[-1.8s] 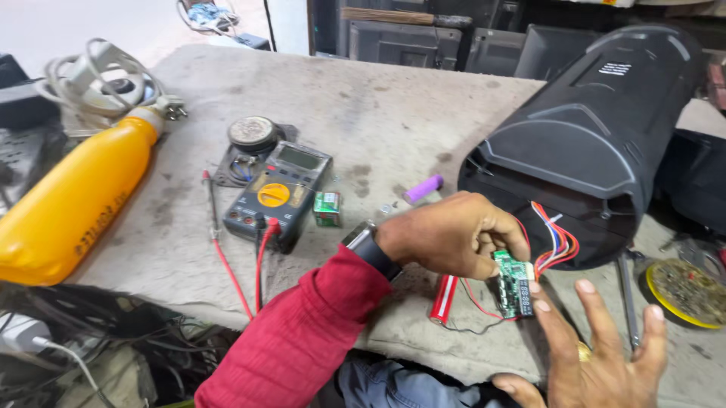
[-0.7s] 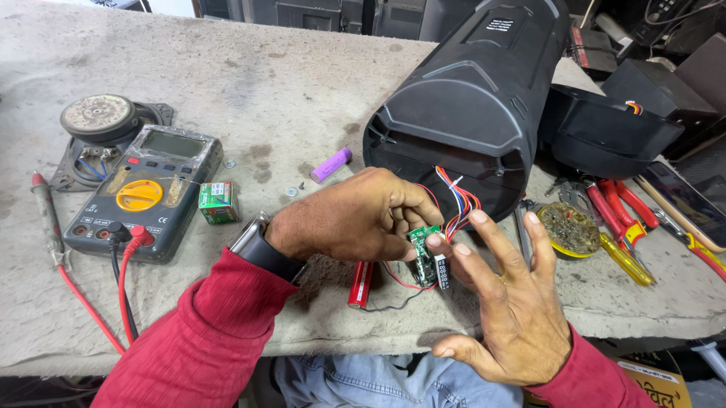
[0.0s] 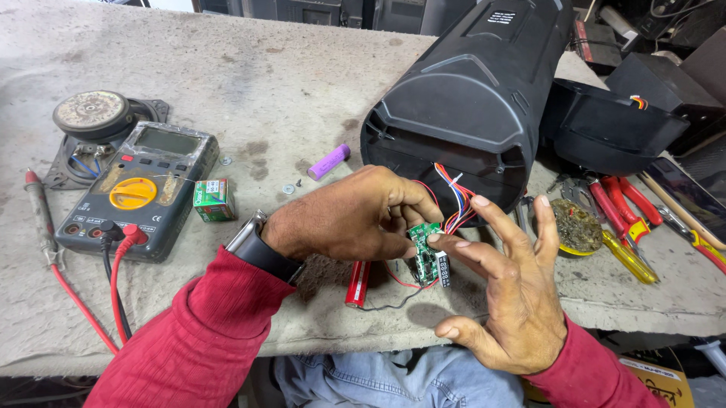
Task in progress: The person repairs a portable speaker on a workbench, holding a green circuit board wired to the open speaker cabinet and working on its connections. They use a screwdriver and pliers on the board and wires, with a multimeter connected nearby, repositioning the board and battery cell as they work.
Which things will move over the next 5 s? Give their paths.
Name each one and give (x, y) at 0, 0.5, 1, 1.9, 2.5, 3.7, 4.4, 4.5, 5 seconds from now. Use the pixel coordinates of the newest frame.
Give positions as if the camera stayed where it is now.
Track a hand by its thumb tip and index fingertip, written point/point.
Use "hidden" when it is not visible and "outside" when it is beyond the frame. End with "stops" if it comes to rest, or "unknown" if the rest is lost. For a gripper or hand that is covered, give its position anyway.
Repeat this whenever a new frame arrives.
green circuit board: (429, 252) (431, 253) (436, 253) (439, 255) (442, 256) (442, 253) (453, 255) (452, 255) (456, 259)
red battery cell: (358, 282) (358, 282) (358, 282) (358, 282) (358, 282) (358, 282) (399, 291) (401, 292) (415, 312)
left hand: (410, 255)/(438, 230) (412, 256)/(441, 229) (414, 251)/(443, 228) (419, 258)/(447, 222) (418, 263)/(452, 234) (425, 264)/(451, 233) (458, 266)/(430, 233) (467, 268)/(430, 236) (487, 266)/(439, 239)
right hand: (431, 330)/(463, 245) (441, 344)/(466, 244) (443, 329)/(478, 244) (462, 321)/(532, 262) (416, 354)/(449, 297) (441, 350)/(465, 279) (497, 338)/(533, 273) (509, 328)/(545, 277) (468, 348)/(477, 301)

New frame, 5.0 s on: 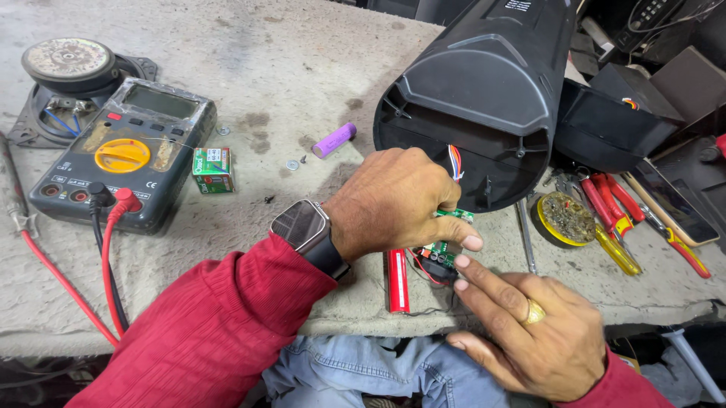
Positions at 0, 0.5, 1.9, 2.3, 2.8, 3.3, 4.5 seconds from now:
green circuit board: (447, 240) (451, 245) (455, 263) (442, 268) (429, 250) (427, 247) (398, 224)
red battery cell: (397, 281) (397, 281) (397, 281) (397, 281) (397, 281) (397, 281) (482, 289)
left hand: (480, 247)/(429, 219) (496, 213)/(445, 239) (462, 264)/(451, 246) (441, 253)/(442, 240) (410, 243)/(443, 213) (408, 238)/(439, 211) (383, 211)/(418, 194)
right hand: (452, 334)/(466, 284) (454, 330)/(452, 276) (426, 335)/(413, 296) (468, 353)/(466, 313) (493, 283)/(514, 267) (465, 332)/(491, 324) (502, 291)/(514, 271)

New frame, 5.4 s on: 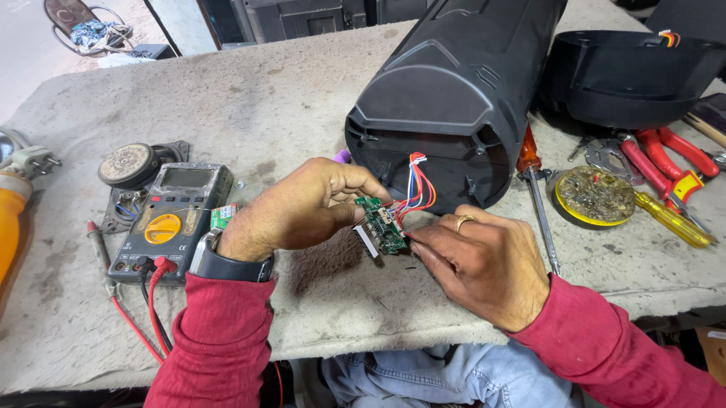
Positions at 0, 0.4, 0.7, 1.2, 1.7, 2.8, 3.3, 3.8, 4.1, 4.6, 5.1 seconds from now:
left hand: (365, 218)/(388, 205) (360, 220)/(385, 207) (377, 221)/(392, 208) (366, 220)/(394, 207) (372, 223)/(397, 208) (367, 223)/(395, 209) (379, 224)/(402, 205) (376, 218)/(405, 203) (375, 219)/(403, 204) (377, 215)/(405, 203) (378, 209)/(403, 201)
right hand: (417, 253)/(413, 234) (412, 260)/(410, 222) (413, 250)/(412, 221) (419, 251)/(414, 226) (420, 249)/(415, 228) (426, 246)/(430, 219) (425, 245)/(429, 223) (428, 244)/(428, 226) (448, 226)/(447, 212) (451, 230)/(447, 211) (426, 265)/(426, 245)

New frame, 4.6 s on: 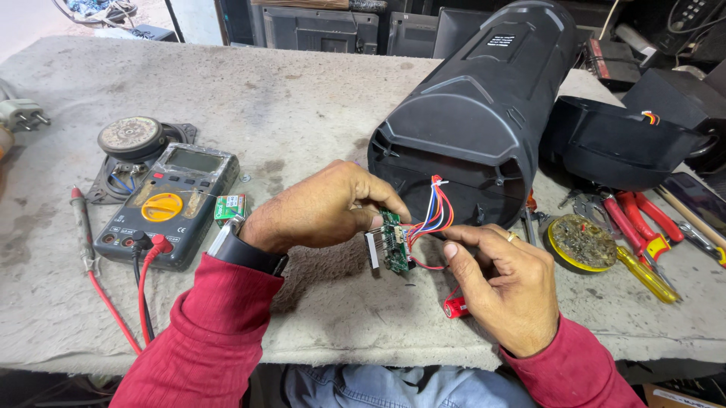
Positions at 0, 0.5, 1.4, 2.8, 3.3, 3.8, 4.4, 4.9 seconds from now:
green circuit board: (390, 243) (394, 239) (402, 235) (402, 236) (413, 252) stops
left hand: (377, 223)/(407, 216) (379, 217)/(405, 213) (385, 230)/(404, 214) (400, 227)/(402, 221) (412, 230)/(428, 233) (411, 222)/(421, 238) stops
right hand: (450, 248)/(448, 229) (421, 279)/(424, 259) (428, 269)/(431, 253) (429, 254)/(431, 239) (433, 253)/(428, 250) (433, 253)/(428, 251) (431, 253)/(427, 256) (431, 254)/(427, 259)

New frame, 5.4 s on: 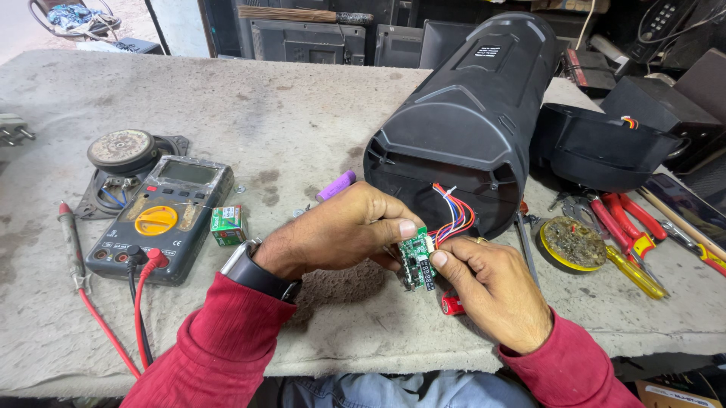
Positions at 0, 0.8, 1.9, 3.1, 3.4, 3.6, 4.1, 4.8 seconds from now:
left hand: (417, 224)/(427, 241) (416, 225)/(425, 240) (415, 224)/(424, 239) (399, 220)/(412, 225) (405, 237)/(419, 232) (403, 236)/(417, 232) (406, 265)/(421, 227) (425, 263)/(421, 220)

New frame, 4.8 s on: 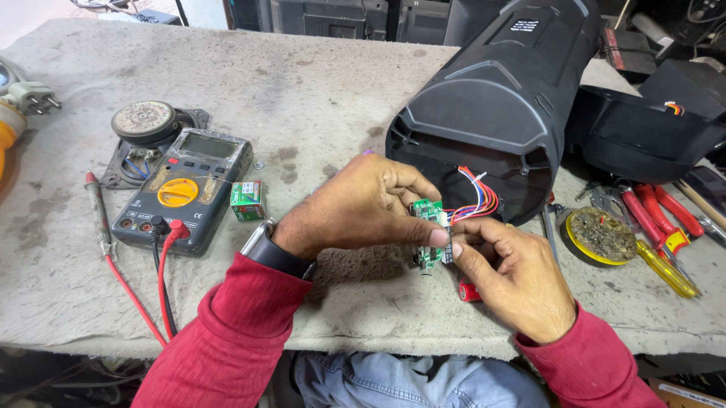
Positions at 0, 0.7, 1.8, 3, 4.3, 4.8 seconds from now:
green circuit board: (431, 233) (432, 251) (409, 238) (420, 231) (425, 241) (428, 240)
red-handled tweezers: (643, 219) (643, 219) (643, 219) (709, 206) (708, 249) (576, 363)
left hand: (442, 245)/(439, 203) (441, 253)/(423, 225) (405, 238)/(435, 211) (399, 265)/(414, 224) (408, 258)/(408, 218) (417, 267)/(417, 225)
right hand: (454, 249)/(450, 230) (473, 287)/(483, 262) (671, 260)/(686, 251) (703, 216)/(692, 223) outside/(714, 265) (540, 363)/(503, 354)

